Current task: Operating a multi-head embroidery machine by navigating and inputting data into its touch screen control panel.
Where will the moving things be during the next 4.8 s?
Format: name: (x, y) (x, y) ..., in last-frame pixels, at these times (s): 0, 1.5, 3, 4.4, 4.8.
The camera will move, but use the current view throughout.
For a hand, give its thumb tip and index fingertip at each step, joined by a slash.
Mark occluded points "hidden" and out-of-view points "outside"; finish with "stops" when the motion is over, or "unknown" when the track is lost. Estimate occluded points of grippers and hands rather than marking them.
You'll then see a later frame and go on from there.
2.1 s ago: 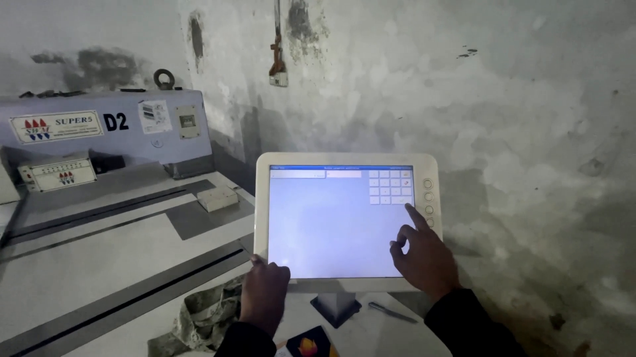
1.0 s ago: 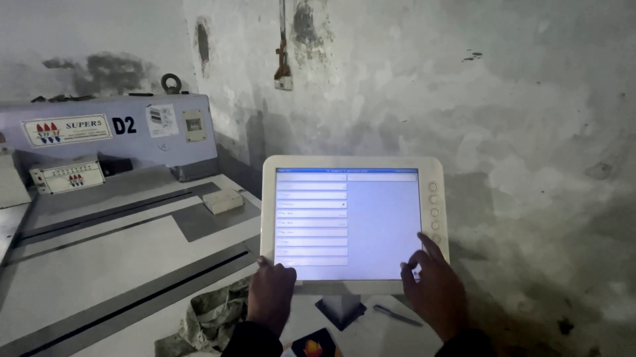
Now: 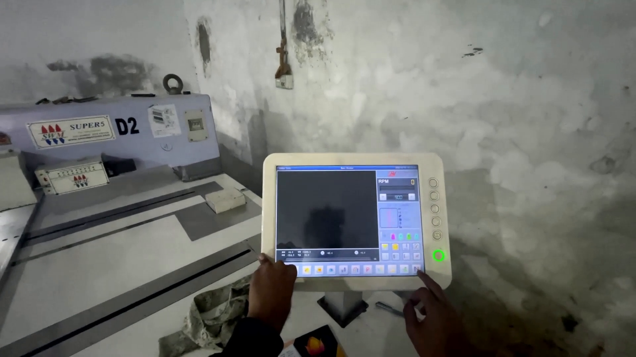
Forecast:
left hand: (273, 295)/(284, 279) (275, 289)/(283, 277) (276, 299)/(285, 282) (189, 328)/(173, 305) outside/(140, 339)
right hand: (409, 306)/(415, 311) (388, 306)/(393, 311) (320, 228)/(325, 230) (357, 258)/(359, 230) (355, 262)/(374, 285)

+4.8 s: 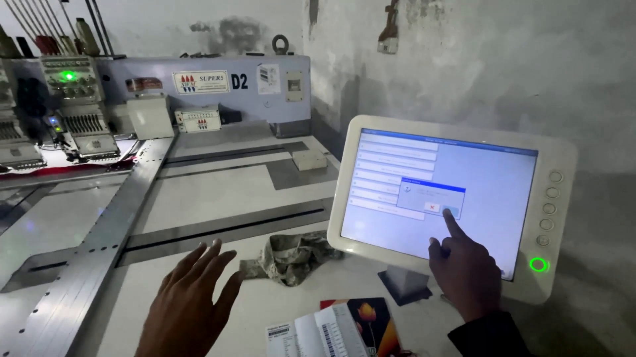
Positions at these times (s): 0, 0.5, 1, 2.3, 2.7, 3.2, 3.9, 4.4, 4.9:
left hand: (243, 277)/(234, 253) (234, 285)/(222, 261) (197, 293)/(188, 266) unknown
right hand: (434, 242)/(451, 271) (431, 242)/(433, 240) (392, 243)/(405, 254) unknown

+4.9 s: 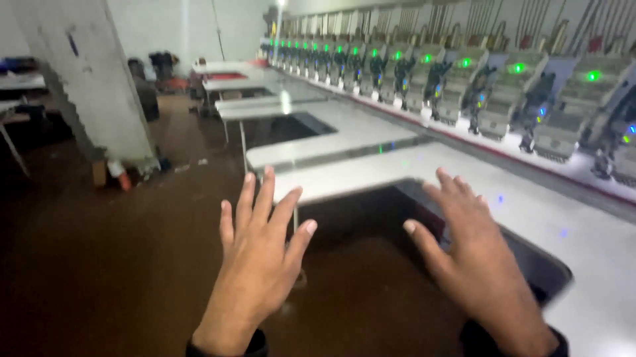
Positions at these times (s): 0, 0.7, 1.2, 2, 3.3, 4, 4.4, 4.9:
left hand: (309, 222)/(300, 191) (270, 181)/(269, 149) (268, 138)/(273, 120) (314, 110)/(323, 101) (341, 101)/(348, 94) (351, 122)/(354, 120) (347, 139)/(351, 134) (347, 129)/(352, 127)
right hand: (411, 233)/(424, 189) (337, 187)/(345, 152) (312, 149)/(323, 125) (340, 125)/(353, 109) (367, 112)/(377, 103) (374, 148)/(384, 145) (367, 155)/(379, 155) (363, 141)/(375, 143)

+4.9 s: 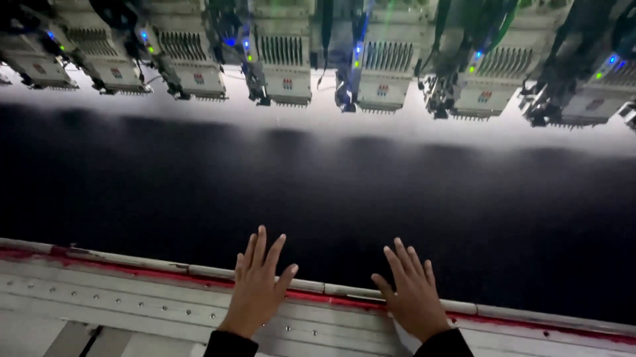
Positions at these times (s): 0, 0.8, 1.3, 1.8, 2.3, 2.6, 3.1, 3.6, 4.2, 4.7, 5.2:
left hand: (295, 266)/(285, 237) (287, 296)/(276, 261) (275, 340)/(265, 309) outside outside outside outside outside unknown
right hand: (373, 276)/(383, 248) (382, 311)/(393, 278) (432, 354)/(439, 323) outside outside/(393, 342) outside/(417, 344) outside/(392, 330) outside/(282, 340) outside outside outside

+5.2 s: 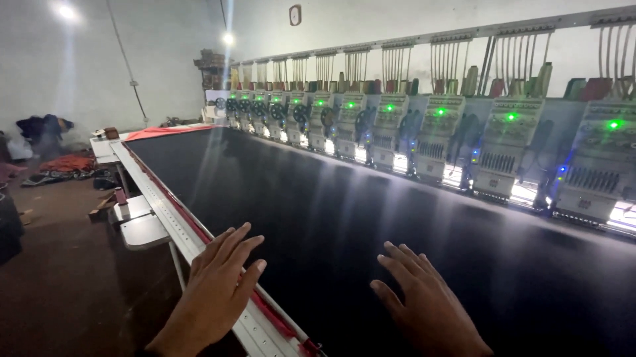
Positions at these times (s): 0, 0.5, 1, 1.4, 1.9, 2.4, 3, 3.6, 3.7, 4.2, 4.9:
left hand: (261, 264)/(264, 239) (258, 264)/(262, 238) (237, 259)/(242, 232) (189, 262)/(194, 232) (156, 259)/(165, 232) (130, 258)/(143, 231) (201, 254)/(208, 228) (224, 263)/(232, 232) (210, 265)/(218, 233) (166, 201)/(146, 145) outside
right hand: (373, 288)/(379, 258) (375, 288)/(380, 257) (350, 272)/(354, 239) (306, 264)/(309, 231) (275, 258)/(281, 227) (254, 258)/(261, 227) (314, 266)/(324, 235) (340, 283)/(350, 246) (326, 281)/(337, 244) (336, 289)/(345, 250) unknown

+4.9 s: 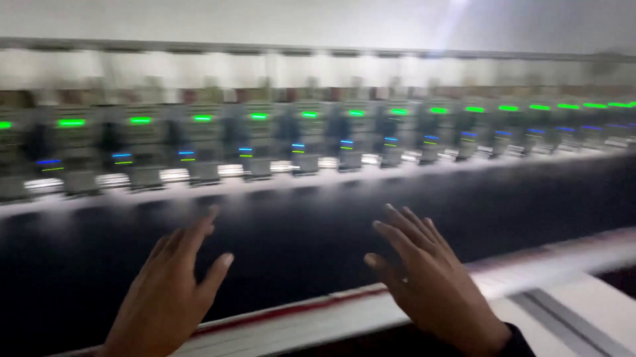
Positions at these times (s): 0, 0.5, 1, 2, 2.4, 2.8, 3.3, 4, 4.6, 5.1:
left hand: (228, 264)/(214, 209) (223, 252)/(215, 218) outside (39, 298)/(72, 245) (234, 275)/(237, 228) (395, 241)/(362, 184) (418, 139)/(410, 130) outside outside outside
right hand: (370, 266)/(374, 229) outside outside outside/(194, 353) (376, 339)/(395, 288) (585, 303)/(576, 256) outside outside outside outside

